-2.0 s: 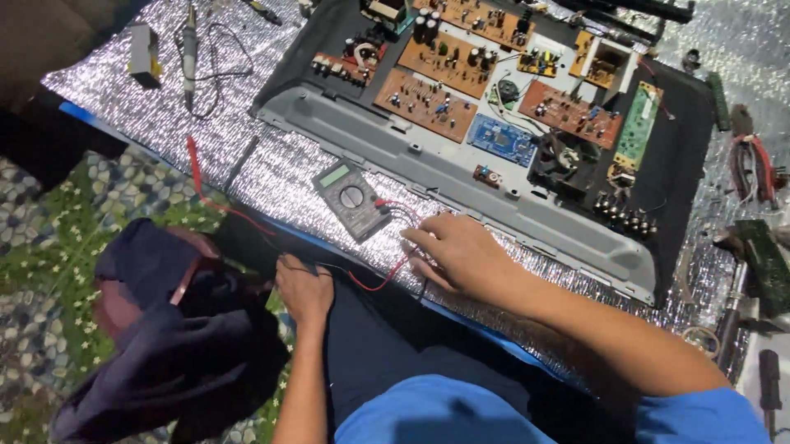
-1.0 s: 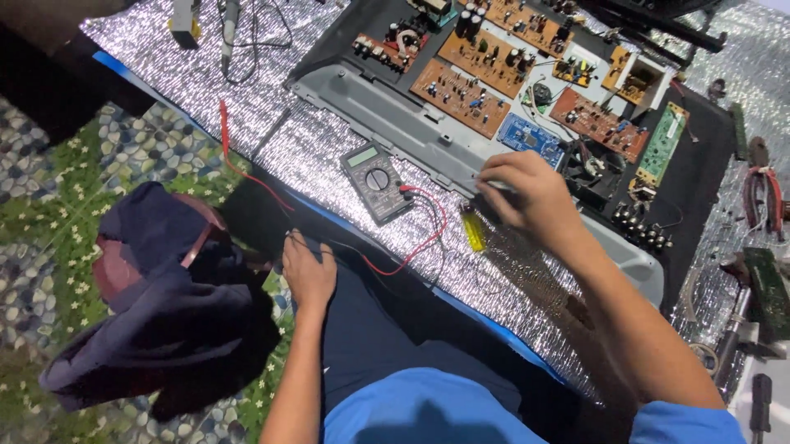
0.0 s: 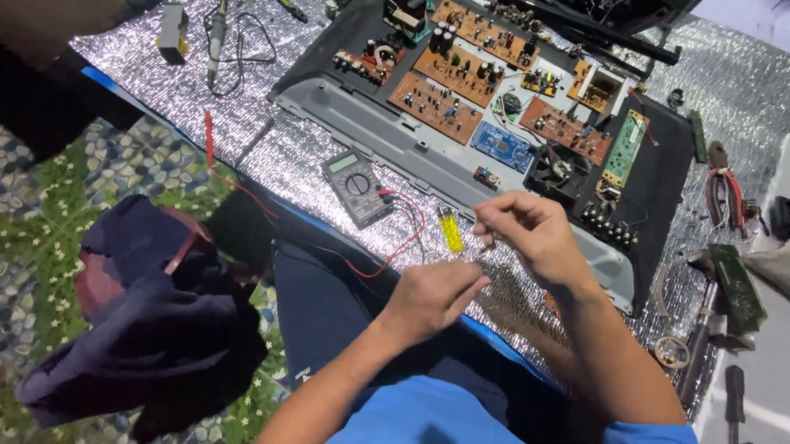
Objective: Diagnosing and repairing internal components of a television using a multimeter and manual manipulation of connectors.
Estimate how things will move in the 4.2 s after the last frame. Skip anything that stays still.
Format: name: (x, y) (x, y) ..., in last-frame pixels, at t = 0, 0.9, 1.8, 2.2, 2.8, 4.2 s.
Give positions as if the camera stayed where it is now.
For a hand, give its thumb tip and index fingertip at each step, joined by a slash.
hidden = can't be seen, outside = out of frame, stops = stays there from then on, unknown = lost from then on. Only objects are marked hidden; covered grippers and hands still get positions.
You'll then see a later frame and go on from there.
thin white wire: (480, 250) (480, 232) (649, 209) (573, 174) hidden (466, 276)
left hand: (485, 283)/(480, 282) (483, 245)/(477, 258) (468, 284)/(458, 304) (462, 228)/(473, 215) (443, 209)/(458, 179) (485, 246)/(485, 283)
right hand: (484, 210)/(477, 208) (484, 212)/(483, 211) (689, 135)/(685, 133) (624, 135)/(622, 136) (560, 165)/(554, 164) (476, 241)/(475, 242)

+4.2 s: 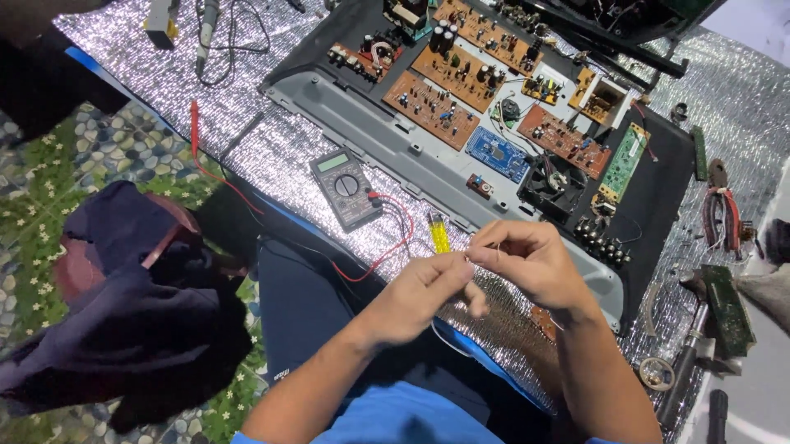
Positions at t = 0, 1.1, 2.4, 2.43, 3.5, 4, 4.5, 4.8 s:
left hand: (476, 260)/(473, 299) (437, 262)/(438, 305) (432, 261)/(435, 228) (436, 260)/(435, 224) (438, 215)/(442, 253) (400, 239)/(389, 274) (406, 230)/(411, 262) (409, 232)/(413, 270)
right hand: (467, 253)/(466, 254) (540, 206)/(542, 225) (495, 239)/(505, 261) (493, 240)/(504, 260) (484, 266)/(489, 282) (521, 237)/(508, 246) (473, 303)/(467, 299) (466, 278)/(457, 262)

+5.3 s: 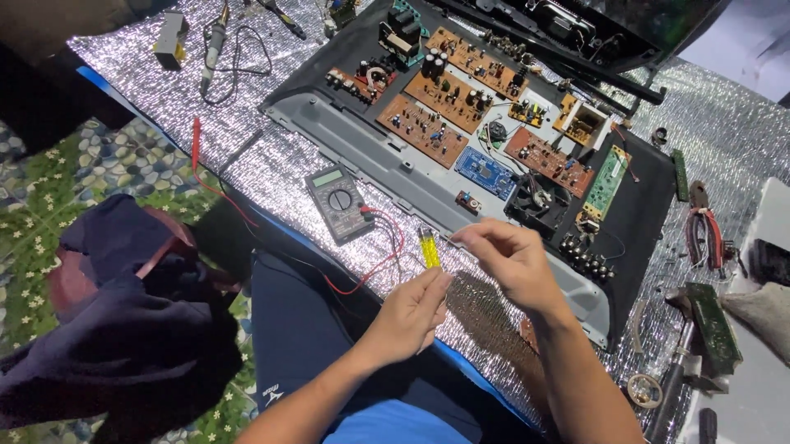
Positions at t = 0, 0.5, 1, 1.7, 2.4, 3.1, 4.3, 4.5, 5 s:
yellow lighter: (430, 249) (430, 249) (430, 249) (430, 249) (430, 249) (449, 242) (475, 242) (473, 244) (458, 245)
thin white wire: (449, 257) (446, 255) (480, 245) (449, 255) (422, 264) (416, 263) (428, 245) (430, 245) (417, 259)
left hand: (444, 274)/(438, 308) (447, 277)/(445, 307) (456, 290)/(435, 316) (422, 273)/(431, 301) (395, 247)/(403, 264) (399, 268)/(399, 281) (431, 261)/(428, 247) (426, 254)/(434, 256) (402, 247)/(414, 253)
right hand: (461, 238)/(451, 237) (451, 242)/(443, 241) (500, 217)/(493, 216) (487, 225)/(482, 226) (453, 269)/(448, 267) (442, 254)/(450, 232) (440, 248)/(435, 240) (437, 249)/(431, 241) (448, 238)/(432, 227)

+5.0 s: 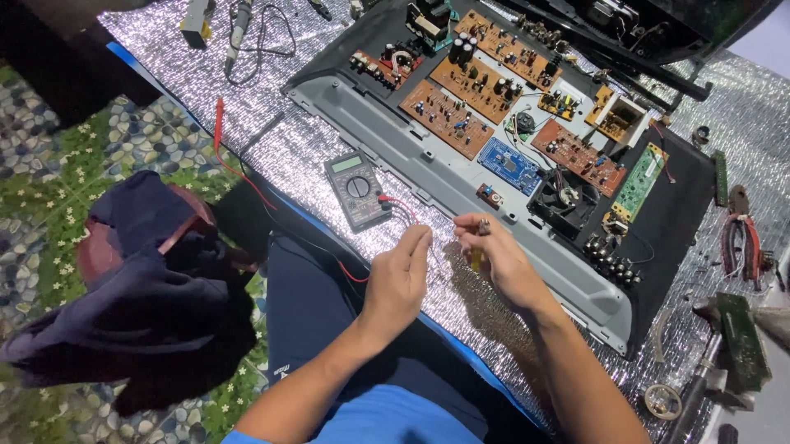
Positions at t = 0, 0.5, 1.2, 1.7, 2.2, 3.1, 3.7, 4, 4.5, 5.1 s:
yellow lighter: (479, 241) (466, 254) (472, 252) (469, 252) (465, 236) (463, 257) stops
thin white wire: (436, 253) (436, 250) (453, 243) (452, 243) (455, 240) (450, 244) (467, 242) (466, 239) (429, 228) (383, 214)
left hand: (422, 240)/(434, 247) (425, 242)/(435, 252) (444, 247)/(450, 264) (440, 248)/(446, 265) (440, 247)/(447, 259) (439, 251)/(449, 257) (447, 261)/(455, 267) (455, 260)/(466, 272) (392, 250)/(414, 267) (351, 199)/(366, 224)
right hand: (469, 233)/(453, 221) (467, 228)/(440, 243) (464, 239)/(456, 256) (469, 240)/(458, 252) (459, 240)/(459, 219) (452, 248)/(453, 245) (489, 229)/(494, 235) (476, 237)/(482, 242) (480, 239)/(487, 242) (423, 308)/(411, 301)

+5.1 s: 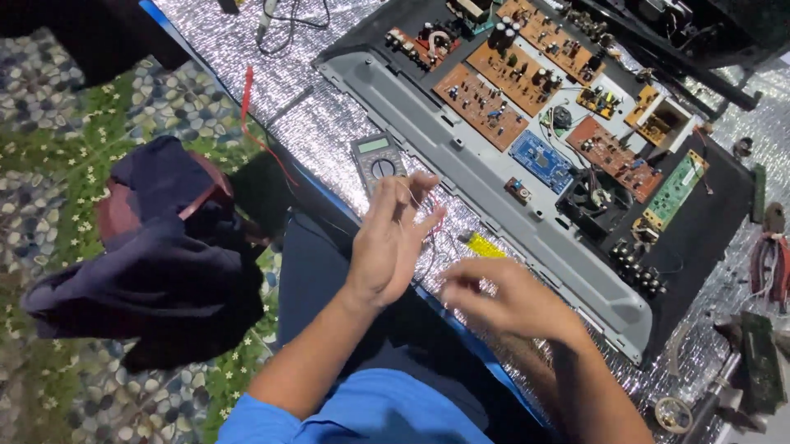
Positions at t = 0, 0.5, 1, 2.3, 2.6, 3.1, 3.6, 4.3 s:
yellow lighter: (483, 247) (483, 247) (483, 247) (483, 247) (483, 247) (483, 247) (483, 241) (476, 279)
thin white wire: (412, 197) (457, 226) (460, 233) (464, 216) (467, 231) (464, 233) (449, 228) (463, 223)
left hand: (382, 179)/(395, 207) (414, 197)/(422, 218) (414, 200)/(424, 221) (446, 221)/(448, 227) (466, 239)/(458, 215) (464, 249)/(468, 237) (444, 240)/(452, 238) (446, 238)/(456, 238)
right hand: (444, 297)/(432, 289) (471, 253)/(475, 225) (475, 242)/(480, 230) (504, 225)/(499, 213) (487, 239)/(479, 231) (477, 249)/(466, 235) (465, 241)/(471, 210) (487, 222)/(477, 207)

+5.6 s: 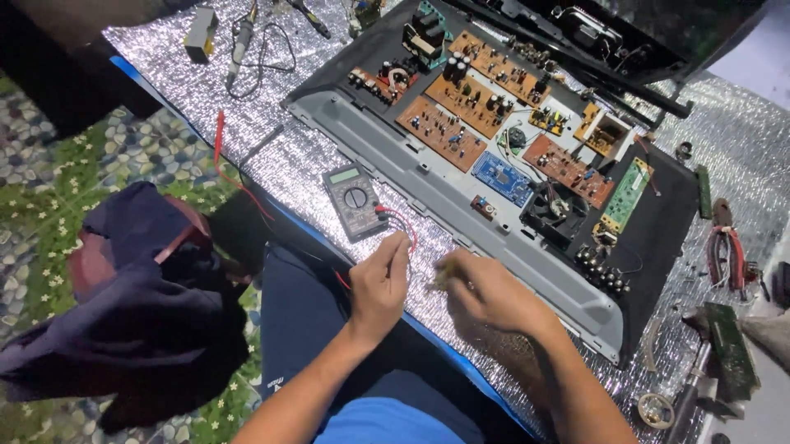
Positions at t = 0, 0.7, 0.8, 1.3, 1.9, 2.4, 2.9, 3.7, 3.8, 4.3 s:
yellow lighter: (444, 274) (505, 240) (505, 238) (494, 237) (491, 240) (488, 240) (459, 249) (475, 259) stops
thin white wire: (410, 237) (457, 241) (456, 240) (439, 239) (447, 242) (450, 247) (443, 238) (460, 245) stops
left hand: (403, 249)/(413, 243) (448, 256)/(453, 248) (445, 254)/(452, 249) (427, 250)/(436, 257) (437, 248)/(445, 258) (441, 253)/(450, 260) (431, 242)/(442, 253) (449, 252)/(459, 267) (452, 252)/(463, 265) (447, 251)/(455, 266)
right hand: (450, 284)/(440, 269) (470, 249)/(467, 246) (471, 249)/(468, 249) (470, 244)/(467, 232) (456, 240)/(454, 239) (454, 244)/(452, 239) (467, 239)/(438, 240) (472, 244)/(464, 269) (471, 243)/(463, 269) (480, 237)/(459, 261)

